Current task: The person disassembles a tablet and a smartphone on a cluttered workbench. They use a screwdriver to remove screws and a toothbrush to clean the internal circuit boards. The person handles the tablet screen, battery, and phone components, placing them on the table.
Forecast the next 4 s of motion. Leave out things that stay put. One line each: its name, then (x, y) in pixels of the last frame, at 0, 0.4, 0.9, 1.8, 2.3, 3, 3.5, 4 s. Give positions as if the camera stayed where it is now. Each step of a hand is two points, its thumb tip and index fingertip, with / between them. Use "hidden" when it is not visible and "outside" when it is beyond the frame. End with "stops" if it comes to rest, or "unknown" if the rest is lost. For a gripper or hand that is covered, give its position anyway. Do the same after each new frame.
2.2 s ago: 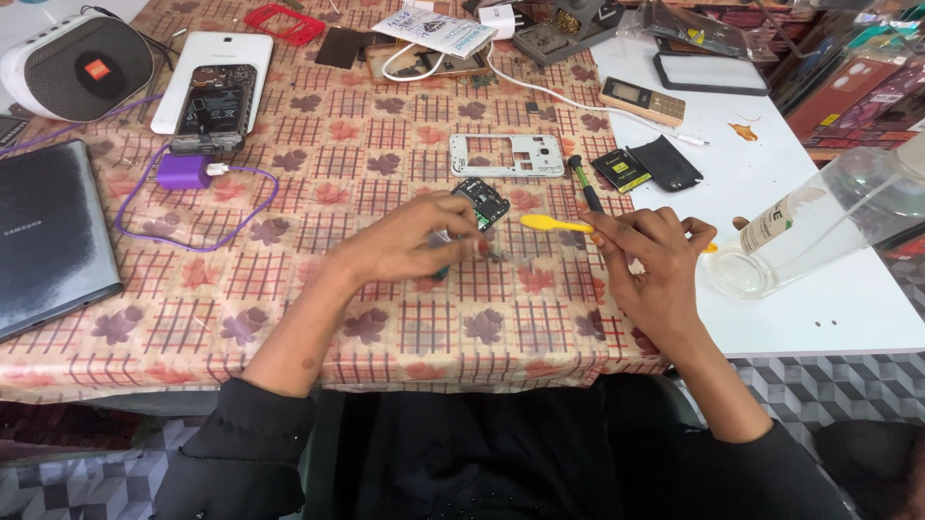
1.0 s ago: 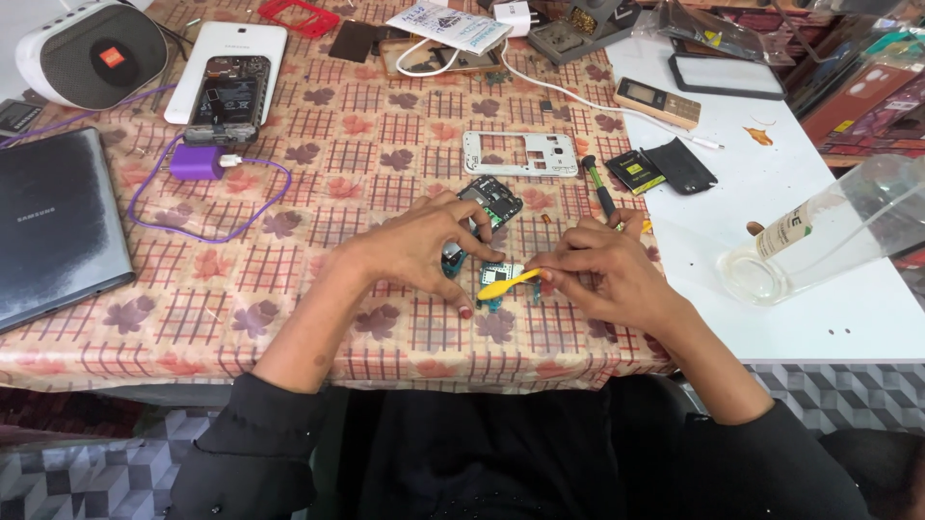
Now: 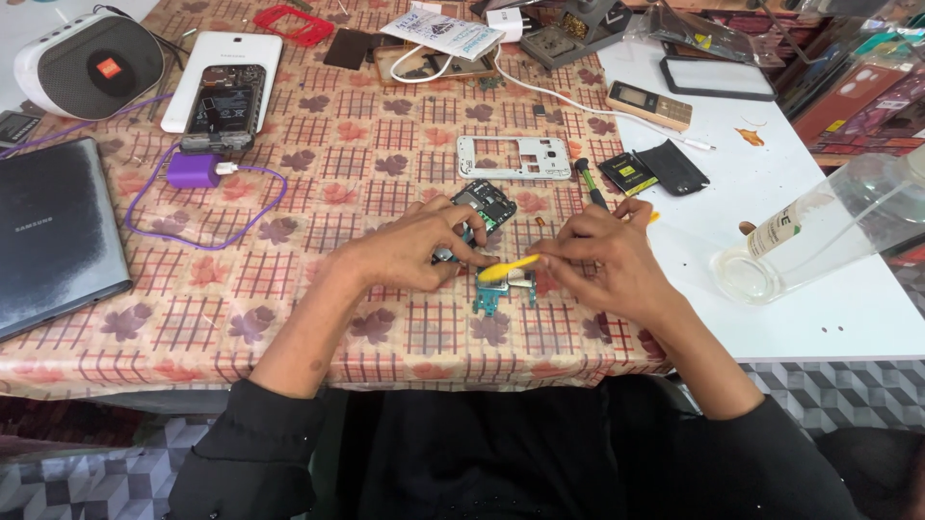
yellow and purple toothbrush: (532, 260) (536, 285) (531, 259) (543, 253) (558, 250) (579, 268) (576, 265) (561, 261)
left hand: (447, 278)/(489, 273) (449, 280)/(489, 272) (485, 324)/(487, 258) stops
right hand: (549, 279)/(534, 263) (554, 287)/(538, 272) (547, 266)/(537, 248) (558, 262)/(551, 245) (575, 261)/(568, 245) (598, 265)/(588, 255) (599, 263)/(586, 250) (581, 269)/(568, 249)

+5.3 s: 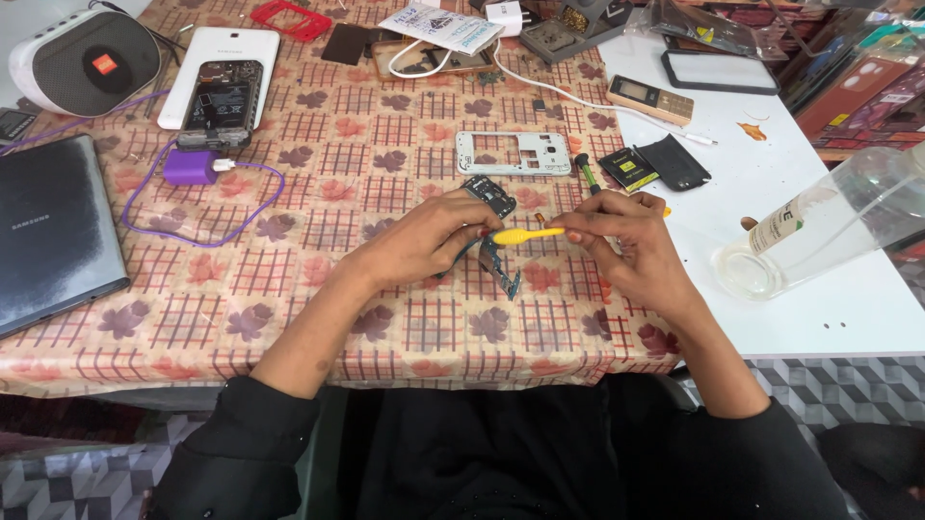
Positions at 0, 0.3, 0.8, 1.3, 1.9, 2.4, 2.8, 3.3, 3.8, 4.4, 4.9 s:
yellow and purple toothbrush: (554, 231) (555, 253) (554, 258) (563, 273) (565, 245) (568, 237) (571, 225) (572, 222) (576, 228) (582, 240) (578, 217)
teal main circuit board with metal shields: (497, 269) (502, 273) (501, 268) (510, 283) (519, 268) (500, 261) (521, 275) (515, 263) (509, 256) (509, 263) (491, 206)
left hand: (476, 240)/(496, 230) (478, 242)/(503, 234) (476, 246)/(506, 238) (477, 251)/(505, 245) (492, 248)/(496, 246) (494, 221)/(496, 231) (499, 260)/(500, 246) (485, 250)/(501, 222) (479, 241)/(509, 225) (482, 245)/(504, 238) (487, 215)/(495, 185)
right hand: (571, 244)/(556, 226) (585, 265)/(555, 245) (577, 264)/(555, 250) (575, 259)/(581, 272) (576, 237)/(575, 262) (576, 238)/(578, 232) (578, 230)/(579, 219) (580, 232)/(576, 222) (583, 236)/(579, 231) (584, 252)/(573, 236) (588, 226)/(576, 201)

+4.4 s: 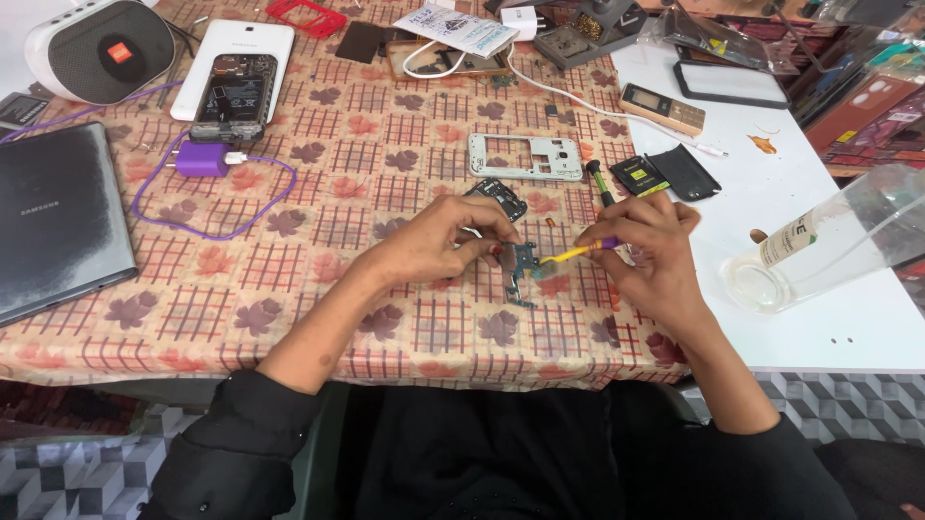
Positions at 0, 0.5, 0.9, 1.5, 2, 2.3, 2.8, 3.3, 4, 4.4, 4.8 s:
yellow and purple toothbrush: (590, 247) (587, 224) (560, 236) (577, 220) (582, 221) (567, 230) (544, 257) (555, 258) (579, 234) (578, 292) (581, 265)
teal main circuit board with metal shields: (517, 267) (503, 210) (489, 220) (432, 214) (386, 210) stops
narrow L-shaped teal circuit board: hidden (462, 262) (462, 262) (462, 262) (462, 262) (481, 249) (471, 253) (515, 296) (519, 298) (518, 280) (517, 281)
left hand: (490, 248)/(512, 242) (496, 218)/(505, 189) (507, 232)/(507, 166) (406, 169)/(404, 139) (457, 294)/(471, 241) (471, 280)/(471, 247) (480, 281)/(482, 269) (496, 314)/(534, 295) (511, 316)/(520, 287) (500, 320)/(496, 295) (500, 316)/(488, 290)
right hand: (592, 259)/(581, 242) (597, 233)/(586, 207) (574, 238)/(569, 216) (588, 231)/(588, 217) (591, 232)/(592, 217) (578, 240)/(578, 230) (555, 269)/(553, 244) (563, 275)/(565, 248) (592, 250)/(593, 232) (604, 317)/(595, 298) (585, 278)/(572, 263)

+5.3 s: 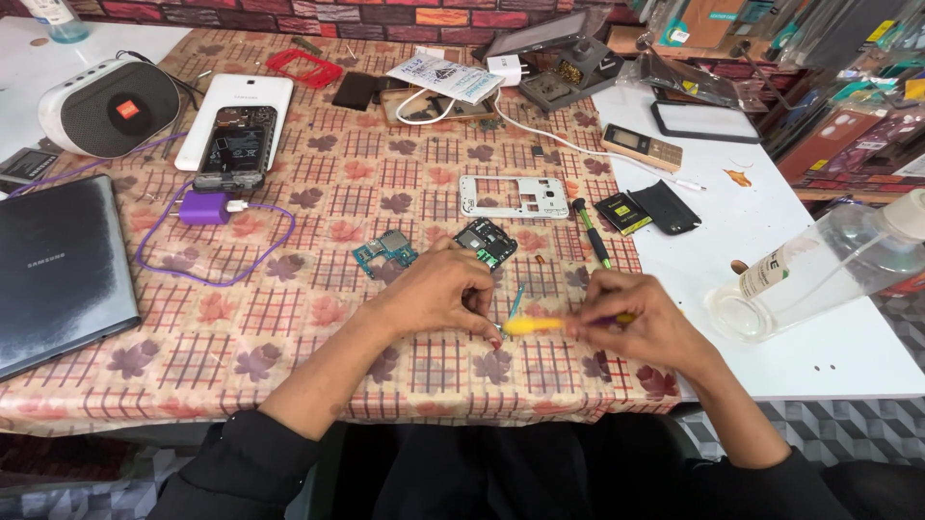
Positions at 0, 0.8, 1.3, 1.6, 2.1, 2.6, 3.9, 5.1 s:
yellow and purple toothbrush: (569, 324) (571, 309) (564, 321) (563, 316) (560, 312) (554, 329) (562, 313) (546, 320)
narrow L-shaped teal circuit board: (515, 306) (519, 327) (515, 339) (519, 348) (519, 346) (520, 348) (498, 320) (517, 303)
left hand: (493, 347)/(469, 316) (486, 313)/(495, 304) (495, 352)/(489, 301) (492, 347)/(511, 312) (491, 367)/(501, 310) (493, 363)/(498, 309) (486, 345)/(504, 295) (461, 307)/(518, 263)
right hand: (580, 332)/(567, 317) (579, 322)/(572, 308) (573, 335)/(561, 314) (572, 329)/(559, 309) (567, 332)/(559, 319) (572, 336)/(556, 318) (570, 325)/(559, 305) (560, 330)/(548, 316)

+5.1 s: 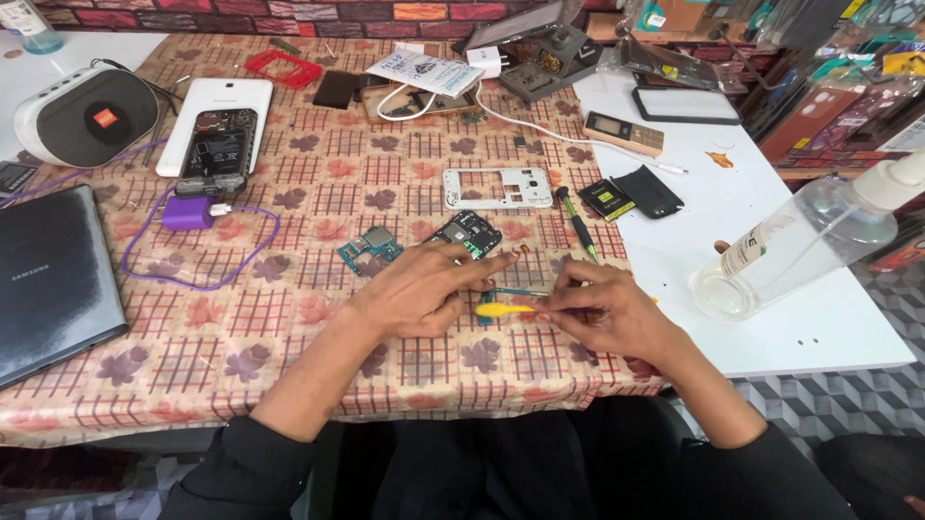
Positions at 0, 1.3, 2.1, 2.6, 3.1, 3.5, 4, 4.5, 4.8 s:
yellow and purple toothbrush: (536, 309) (539, 301) (537, 292) (543, 284) (546, 301) (550, 289) (548, 304) (581, 242) (581, 243)
black opened smartphone chassis: (462, 238) (462, 238) (462, 238) (462, 238) (462, 238) (462, 238) (462, 238) (455, 256) (455, 256)
left hand: (451, 300)/(506, 254) (482, 335)/(511, 247) (489, 324)/(511, 250) (487, 321)/(510, 249) (480, 316)/(512, 251) (478, 319)/(512, 252) (462, 292)/(513, 237) (428, 237)/(438, 224) (437, 241)/(438, 235)
right hand: (550, 318)/(538, 305) (553, 309)/(541, 296) (549, 304)/(542, 293) (558, 298)/(547, 286) (556, 308)/(546, 293) (558, 307)/(551, 296) (557, 306)/(545, 296) (594, 255)/(592, 236) (590, 258)/(587, 230)

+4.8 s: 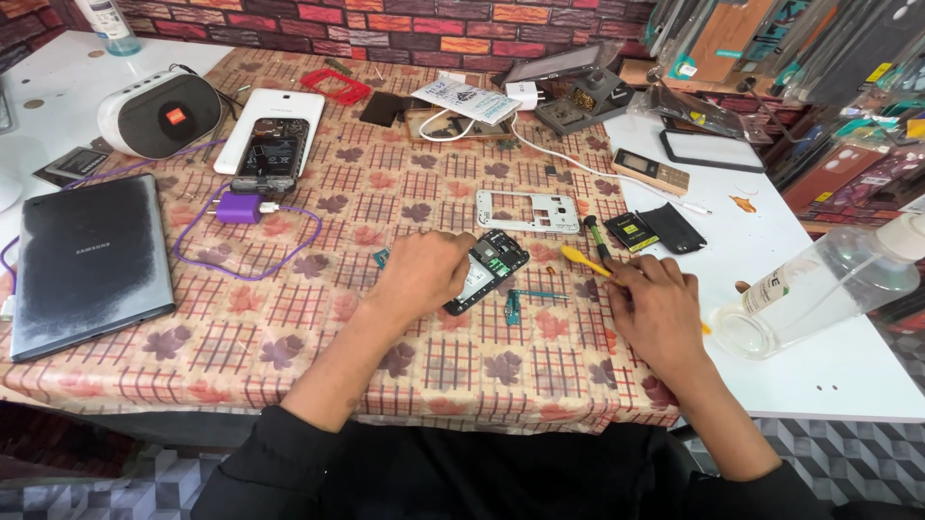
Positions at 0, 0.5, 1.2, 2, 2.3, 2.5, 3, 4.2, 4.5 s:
yellow and purple toothbrush: (603, 272) (636, 290) stops
narrow L-shaped teal circuit board: (520, 295) (549, 311) (575, 333) (538, 339) (534, 342) (532, 343) (530, 342) (540, 325) (540, 322)
black opened smartphone chassis: (483, 272) (503, 296) (513, 301) stops
left hand: (462, 257)/(464, 253) (489, 293)/(502, 288) (493, 323)/(506, 318) (498, 316)/(511, 291) (496, 321)/(512, 291) (496, 320)/(512, 291) (497, 322)/(512, 293) (497, 300)/(505, 288) (437, 250)/(457, 236)
right hand: (609, 288)/(608, 261) (541, 330)/(528, 288) (598, 327)/(568, 283) (556, 358)/(545, 336) (548, 363)/(538, 340) (541, 365)/(535, 344) (541, 366)/(532, 350) (550, 392)/(525, 357) (552, 372)/(528, 355)

